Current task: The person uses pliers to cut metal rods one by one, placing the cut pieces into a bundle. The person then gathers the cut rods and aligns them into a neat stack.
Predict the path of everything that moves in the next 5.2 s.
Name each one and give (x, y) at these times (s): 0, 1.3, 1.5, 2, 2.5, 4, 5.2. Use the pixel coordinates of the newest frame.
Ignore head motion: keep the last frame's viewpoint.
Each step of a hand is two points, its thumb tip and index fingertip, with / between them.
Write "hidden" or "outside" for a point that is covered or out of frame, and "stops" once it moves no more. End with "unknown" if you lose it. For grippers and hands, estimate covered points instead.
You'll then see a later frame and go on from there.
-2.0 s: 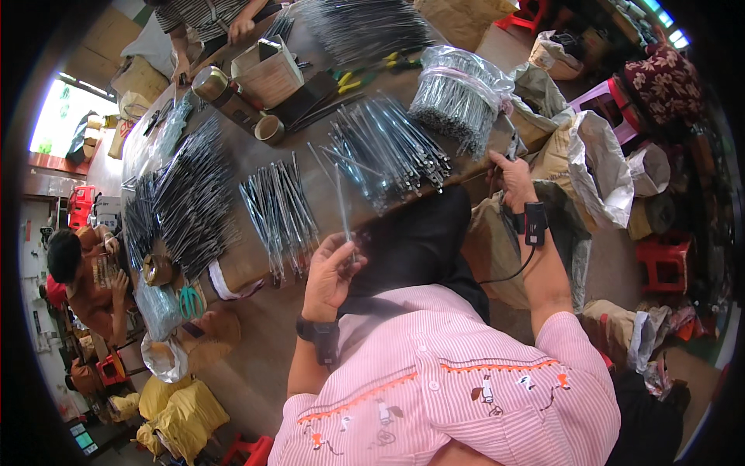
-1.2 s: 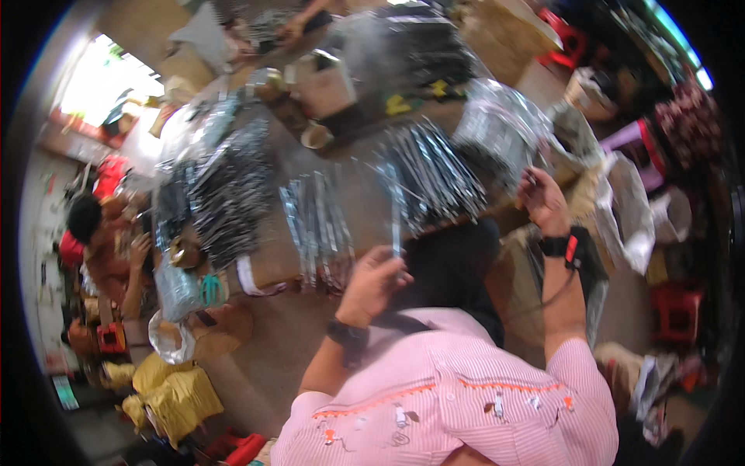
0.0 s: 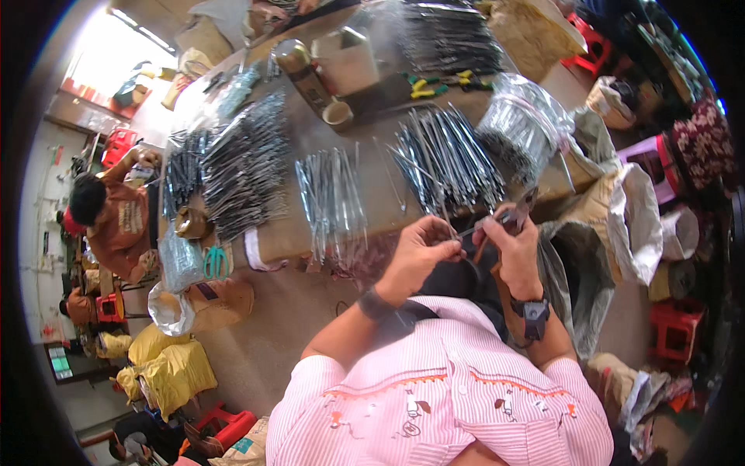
pliers with brown handles: (516, 218) (499, 208) (502, 212) (497, 231) (488, 238) (496, 222) (538, 173)
hinged metal rib: (442, 212) (442, 226) (441, 252) (483, 265) (481, 263) hidden hidden
thin metal wire rod: (480, 227) (473, 224) (476, 221) (486, 211) (484, 207) hidden hidden
hinged metal rib: hidden hidden hidden hidden hidden (389, 178) (412, 190)
left hand: (457, 244)/(454, 235) (449, 241)/(454, 237) (456, 238)/(453, 234) (456, 238)/(465, 225) (449, 236)/(458, 225) (367, 208)/(358, 201) (416, 209)/(416, 204)
right hand: (489, 219)/(493, 217) (471, 218)/(474, 210) (479, 218)/(476, 216) (489, 269)/(477, 240) (491, 269)/(482, 223) (493, 249)/(483, 219) (521, 176)/(529, 175)

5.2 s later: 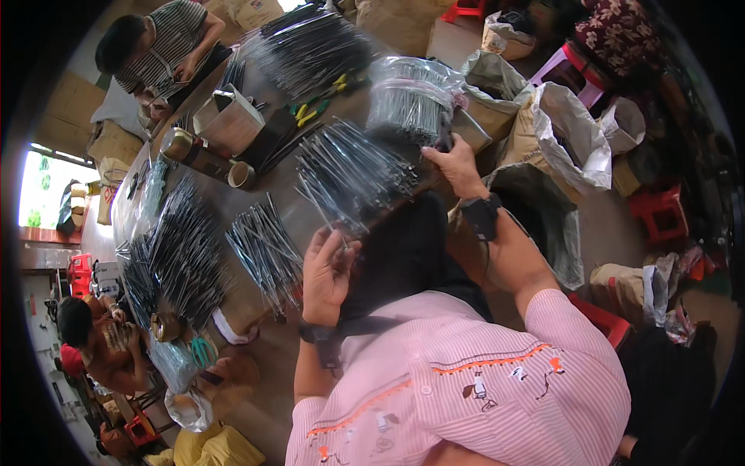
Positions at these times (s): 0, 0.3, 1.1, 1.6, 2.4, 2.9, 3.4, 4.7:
pliers with brown handles: (445, 140) (462, 154) (434, 184) (411, 212) (413, 203) (433, 218) (421, 234) (412, 219)
hinged metal rib: (325, 218) (307, 222) (351, 229) (358, 229) (379, 239) (376, 254) (426, 269) hidden
thin metal wire rod: hidden hidden (418, 192) (401, 213) (402, 216) (393, 215) (404, 212) hidden
left hand: (335, 234)/(334, 228) (326, 249)/(324, 241) (370, 251)/(366, 242) (382, 248)/(374, 239) (385, 252)/(390, 243) (386, 244)/(381, 239) (386, 245)/(388, 231) (311, 251)/(297, 243)
right hand: (429, 151)/(438, 146) (442, 157)/(445, 154) (419, 198)/(419, 187) (391, 230)/(392, 221) (397, 222)/(395, 214) (417, 207)/(408, 215) (434, 267)/(408, 238) (426, 248)/(408, 233)

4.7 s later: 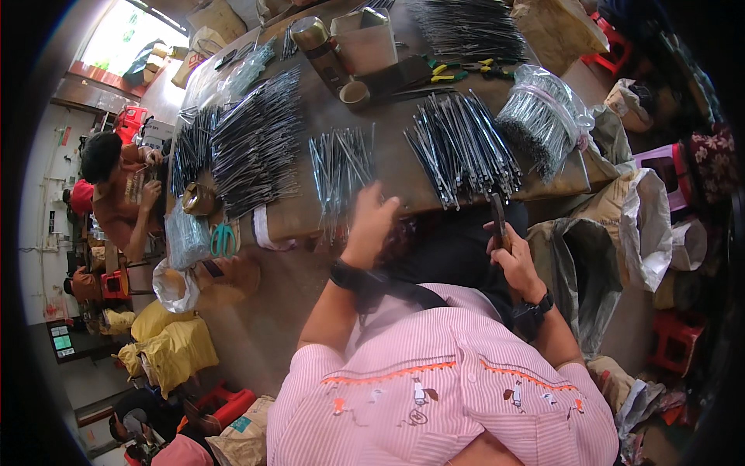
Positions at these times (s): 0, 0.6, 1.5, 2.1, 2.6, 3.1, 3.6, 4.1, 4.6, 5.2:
pliers with brown handles: (498, 219) (508, 217) (572, 185) (576, 186) (557, 198) (517, 213) (523, 210) (526, 208) (523, 226) (502, 238)
hinged metal rib: hidden hidden (425, 171) (407, 179) (455, 199) (467, 205) (466, 210) (468, 226) (468, 240) (502, 261)
thin metal wire rod: hidden hidden hidden (566, 175) (554, 181) (503, 211) (493, 219) (501, 222) (504, 210) (502, 210)
left hand: (389, 198)/(377, 183) (427, 172)/(417, 165) (423, 200)/(431, 187) (405, 209)/(406, 204) (457, 230)/(460, 218) (476, 229)/(473, 217) (467, 250)/(473, 236) (479, 220)/(483, 225) (481, 229)/(484, 224) (474, 226)/(482, 219)
right hand: (497, 251)/(488, 229) (501, 243)/(492, 220) (560, 191)/(559, 182) (567, 175)/(564, 176) (547, 191)/(545, 188) (489, 219)/(494, 214) (503, 210)/(502, 197) (502, 213)/(505, 204) (528, 217)/(512, 211) (508, 265)/(501, 235)

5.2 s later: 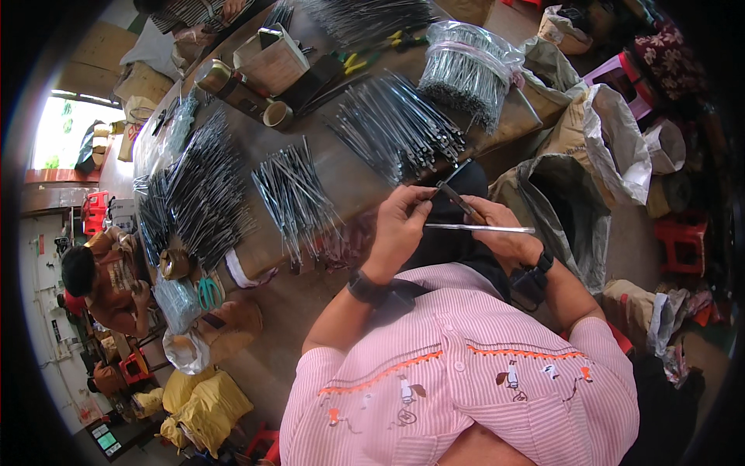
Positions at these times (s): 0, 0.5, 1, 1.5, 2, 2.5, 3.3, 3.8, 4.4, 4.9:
pliers with brown handles: (462, 204) (462, 207) (431, 191) (449, 188) (460, 186) (508, 147) (506, 136) (505, 139) (478, 165) (481, 170)
hinged metal rib: (468, 227) (455, 202) (333, 160) hidden hidden hidden hidden hidden hidden hidden
hinged metal rib: hidden hidden hidden hidden hidden (335, 169) (344, 175) (359, 179) (397, 195) (402, 191)
thin metal wire rod: hidden hidden hidden hidden hidden hidden hidden (495, 131) (456, 182) (446, 186)
left hand: (427, 202)/(433, 193) (427, 206)/(426, 191) (335, 199)/(330, 193) (347, 190)/(331, 180) (360, 159)/(357, 160) (338, 190)/(341, 175) (344, 197)/(349, 184) (361, 205)/(363, 190) (407, 223)/(405, 211) (417, 214)/(412, 205)
right hand: (477, 229)/(460, 200) (473, 224)/(468, 210) (442, 213)/(431, 196) (455, 216)/(442, 204) (463, 213)/(453, 204) (511, 148)/(499, 139) (490, 130)/(487, 135) (495, 119)/(490, 122) (460, 173)/(462, 165) (455, 179)/(459, 171)

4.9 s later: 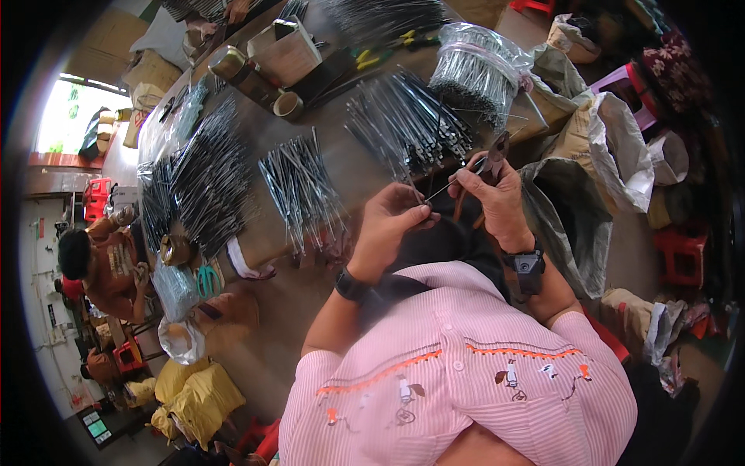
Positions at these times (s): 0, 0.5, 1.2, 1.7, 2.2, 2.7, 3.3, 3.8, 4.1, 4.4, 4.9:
pliers with brown handles: (489, 167) (478, 168) (490, 156) (469, 168) (471, 177) (488, 164) (482, 168) (485, 185) (490, 196) (472, 199) (464, 203)
hinged metal rib: (410, 184) (400, 188) (401, 188) (425, 172) (414, 206) (416, 201) (416, 204) (433, 216) (468, 228) (470, 231) (472, 222)
left hand: (424, 207)/(419, 198) (414, 206)/(411, 197) (418, 213)/(415, 199) (439, 227)/(443, 206) (440, 211)/(433, 205) (440, 211)/(442, 197) (444, 213)/(448, 197) (444, 209)/(447, 194) (437, 205)/(439, 195) (432, 203)/(436, 191) (430, 203)/(434, 193)
right hand: (463, 174)/(467, 167) (451, 177)/(454, 171) (461, 161)/(461, 148) (451, 183)/(449, 173) (448, 198)/(444, 188) (468, 165)/(464, 155) (469, 164)/(463, 158) (487, 164)/(474, 164) (498, 189)/(483, 191) (471, 233)/(457, 205) (476, 219)/(469, 208)

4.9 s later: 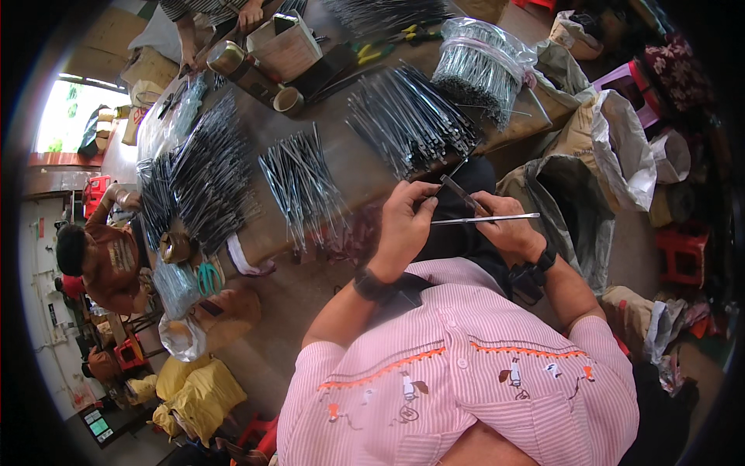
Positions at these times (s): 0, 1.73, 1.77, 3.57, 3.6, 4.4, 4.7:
pliers with brown handles: (467, 199) (526, 167) (524, 167) (602, 161) (605, 163) (506, 192) (520, 180)
hinged metal rib: hidden hidden hidden (377, 176) (380, 176) (403, 182) (410, 181)
thin metal wire rod: hidden hidden hidden hidden hidden (497, 189) (470, 178)
left hand: (433, 200)/(436, 190) (375, 155)/(375, 155) (373, 156)/(375, 156) (385, 198)/(385, 185) (385, 199)/(385, 185) (419, 212)/(415, 198) (426, 211)/(422, 199)
right hand: (479, 216)/(472, 205) (544, 156)/(535, 145) (541, 150)/(534, 142) (594, 139)/(591, 141) (598, 142)/(596, 145) (510, 160)/(503, 161) (519, 159)/(512, 158)

